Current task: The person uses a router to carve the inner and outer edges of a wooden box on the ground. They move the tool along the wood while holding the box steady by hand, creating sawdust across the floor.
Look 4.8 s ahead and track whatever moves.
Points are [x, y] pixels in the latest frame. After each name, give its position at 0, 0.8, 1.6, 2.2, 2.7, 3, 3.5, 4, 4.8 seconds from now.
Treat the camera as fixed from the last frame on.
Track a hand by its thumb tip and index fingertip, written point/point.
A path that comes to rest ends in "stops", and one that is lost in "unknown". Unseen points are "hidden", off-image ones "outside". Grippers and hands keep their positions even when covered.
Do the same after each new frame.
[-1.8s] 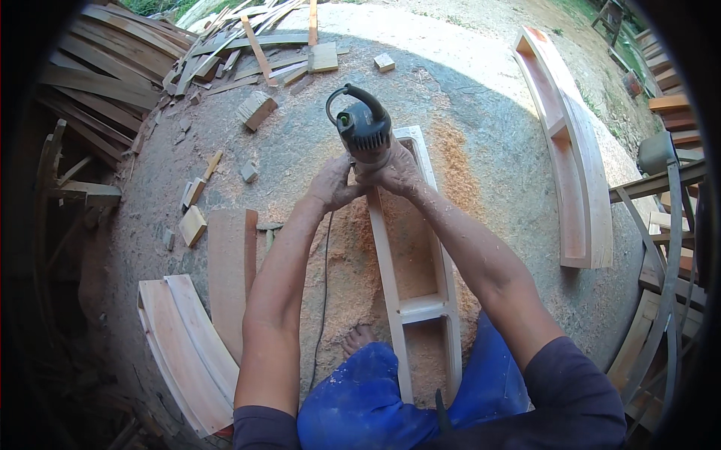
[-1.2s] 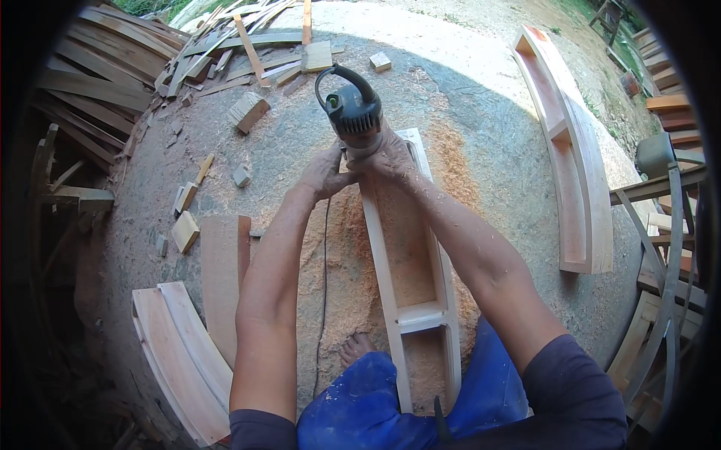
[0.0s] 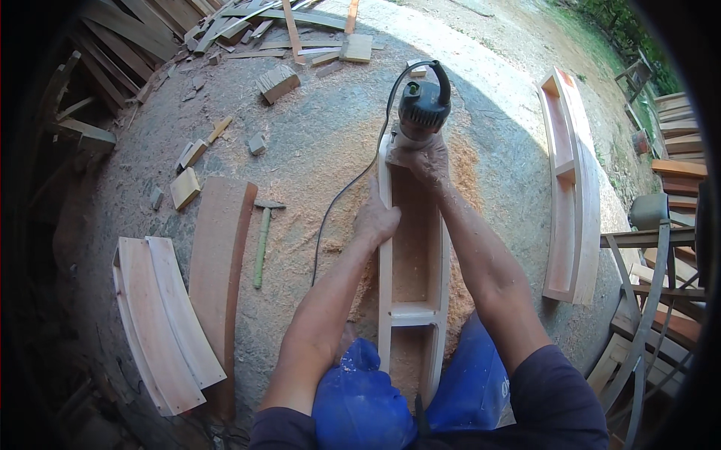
corded handheld router: [421, 115] [449, 115] [454, 118] [462, 142] [482, 228] [493, 208] [491, 209] [477, 205] [472, 193]
long wooden box frame with divider: [411, 314] [411, 313] [412, 313] [413, 313] [415, 313] [422, 290] [427, 208] stops
left hand: [394, 210]/[365, 176] [392, 211]/[365, 175] [393, 213]/[368, 176] [399, 210]/[370, 177] [398, 296]/[372, 269] [403, 260]/[381, 233] [391, 195]/[371, 157] [406, 238]/[412, 178] [432, 229]/[446, 188]
right hand: [396, 151]/[405, 124] [417, 150]/[433, 125] [418, 148]/[435, 127] [424, 172]/[437, 156] [426, 243]/[440, 228] [437, 225]/[451, 211] [443, 227]/[454, 214] [431, 233]/[446, 213] [426, 226]/[443, 200]

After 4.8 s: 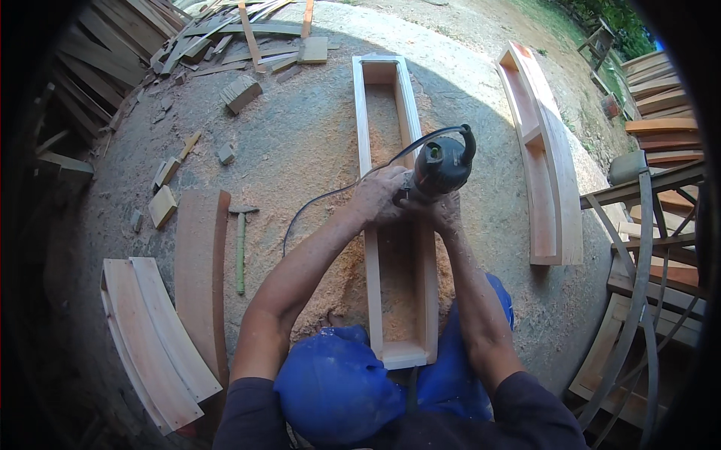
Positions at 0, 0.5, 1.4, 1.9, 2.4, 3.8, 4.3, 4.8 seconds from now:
corded handheld router: [438, 170] [412, 167] [374, 166] [378, 225] [381, 254] [375, 165] [369, 155] [373, 155]
left hand: [404, 211]/[412, 169] [390, 209]/[396, 163] [367, 217]/[365, 178] [369, 261]/[367, 223] [382, 287]/[362, 250] [379, 293]/[350, 251] [376, 291]/[347, 252] [374, 242]/[354, 206]
right hand: [397, 208]/[410, 181] [380, 204]/[395, 165] [354, 207]/[368, 162] [356, 251]/[368, 204] [355, 275]/[367, 236] [351, 201]/[365, 168] [347, 192]/[367, 164] [350, 190]/[373, 165]

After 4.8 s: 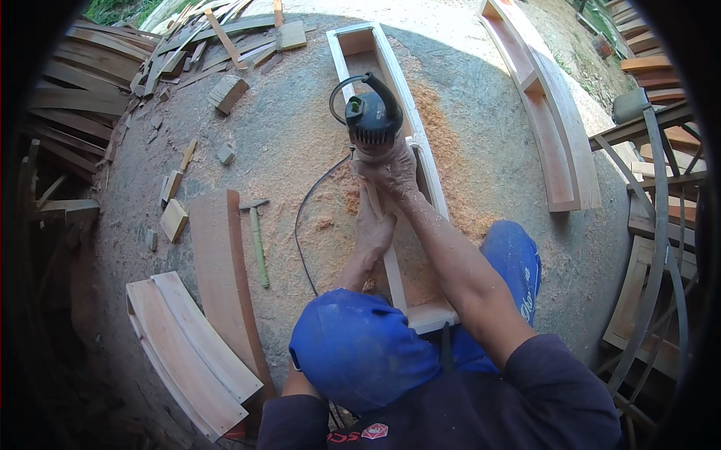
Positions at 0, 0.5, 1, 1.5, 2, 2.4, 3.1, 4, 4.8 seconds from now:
corded handheld router: [373, 124] [394, 121] [412, 119] [420, 117] [432, 115] [437, 115] [440, 113] [448, 131] [459, 120]
long wooden box frame with divider: [397, 146] [391, 142] [394, 143] [391, 146] [393, 146] [394, 146] [394, 146] [393, 147] [385, 94]
left hand: [391, 211]/[364, 179] [389, 213]/[362, 183] [391, 214]/[361, 186] [392, 213]/[360, 185] [392, 213]/[361, 185] [391, 214]/[361, 185] [390, 215]/[364, 182] [391, 215]/[362, 184] [384, 169]/[359, 135]
right hand: [357, 163]/[375, 134] [369, 163]/[382, 131] [381, 159]/[393, 131] [388, 156]/[402, 129] [396, 155]/[412, 128] [400, 154]/[416, 126] [402, 153]/[419, 125] [408, 172]/[423, 146] [418, 158]/[428, 138]

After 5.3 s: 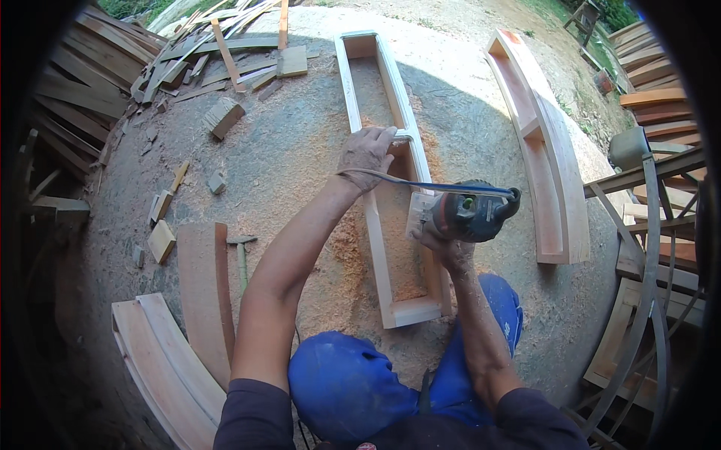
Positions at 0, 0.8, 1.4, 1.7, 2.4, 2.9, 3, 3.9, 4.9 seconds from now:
corded handheld router: [464, 214] [461, 207] [391, 162] [386, 165] [385, 216] [397, 286] [399, 290] [393, 279] [373, 197]
left hand: [388, 157]/[393, 133] [305, 173]/[289, 153] [378, 220]/[381, 176] [377, 223]/[373, 179] [379, 262]/[376, 224] [392, 313]/[388, 282] [393, 318]/[390, 287] [382, 306]/[384, 271] [372, 249]/[370, 212]
right hand: [411, 235]/[426, 210] [414, 226]/[428, 212] [367, 206]/[379, 157] [363, 215]/[375, 162] [366, 258]/[378, 202] [377, 323]/[381, 274] [379, 325]/[382, 278] [378, 308]/[382, 263] [360, 241]/[366, 189]

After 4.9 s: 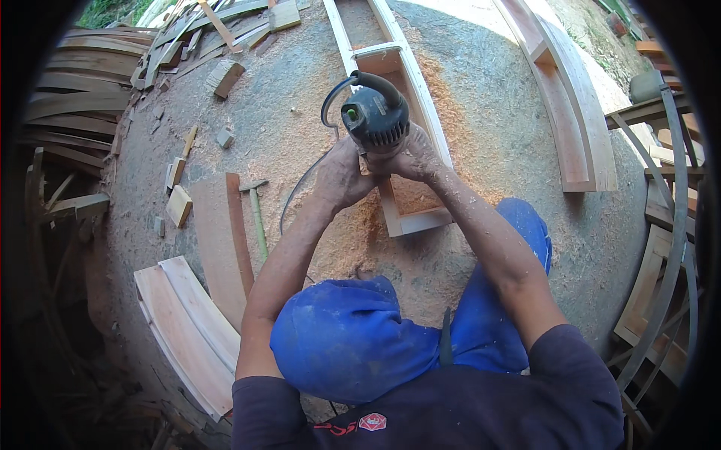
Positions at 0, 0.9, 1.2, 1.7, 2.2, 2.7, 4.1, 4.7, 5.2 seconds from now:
corded handheld router: [376, 120] [358, 80] [343, 58] [341, 46] [484, 129] [587, 167] [640, 246] [629, 215] [623, 203]
long wooden box frame with divider: [376, 52] [384, 44] [375, 45] [374, 43] [375, 45] [371, 45] [293, 16] stops
long wooden box frame with divider: [552, 52] [552, 52] [552, 52] [552, 52] [552, 52] [552, 52] [540, 49] [458, 39] [445, 36]
left hand: [383, 175]/[376, 136] [397, 183]/[357, 153] [395, 186]/[358, 153] [395, 183]/[360, 153] [361, 158]/[336, 143] [415, 222]/[421, 182] [515, 82]/[517, 90] [365, 123]/[376, 133] [415, 92]/[385, 60]
right hand: [368, 166]/[368, 113] [355, 124]/[360, 83] [344, 102]/[348, 61] [339, 88]/[348, 49] [437, 130]/[465, 94] [521, 131]/[580, 106] [620, 200]/[648, 207] [599, 168]/[637, 168] [581, 159]/[623, 152]

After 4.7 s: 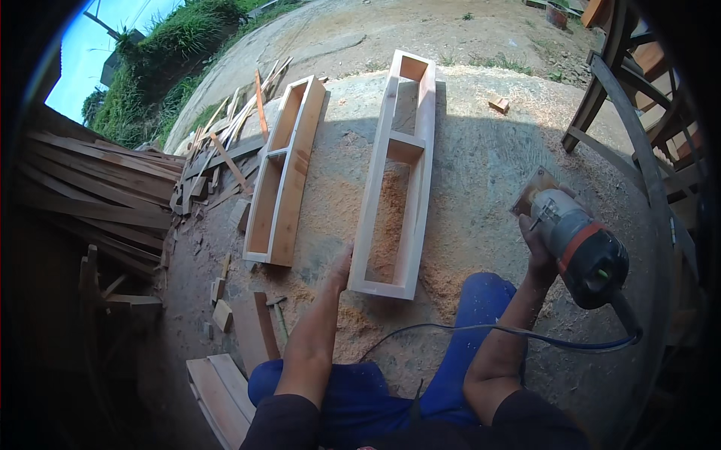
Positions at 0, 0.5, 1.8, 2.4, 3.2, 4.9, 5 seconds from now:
corded handheld router: [576, 245] [559, 239] [478, 200] [404, 177] [412, 176] [372, 182] [363, 183]
long wooden box frame with divider: [404, 144] [386, 151] [382, 199] stops
left hand: [355, 240]/[367, 246] [381, 207]/[356, 184] [304, 323]/[354, 351] [402, 267]/[397, 241] [401, 217]/[388, 184] [379, 227]/[371, 198] [372, 230]/[362, 201]
right hand: [525, 218]/[569, 191] [500, 222]/[544, 187] [429, 222]/[450, 194] [388, 218]/[396, 189] [394, 215]/[399, 192] [361, 223]/[366, 189] [355, 226]/[359, 188]

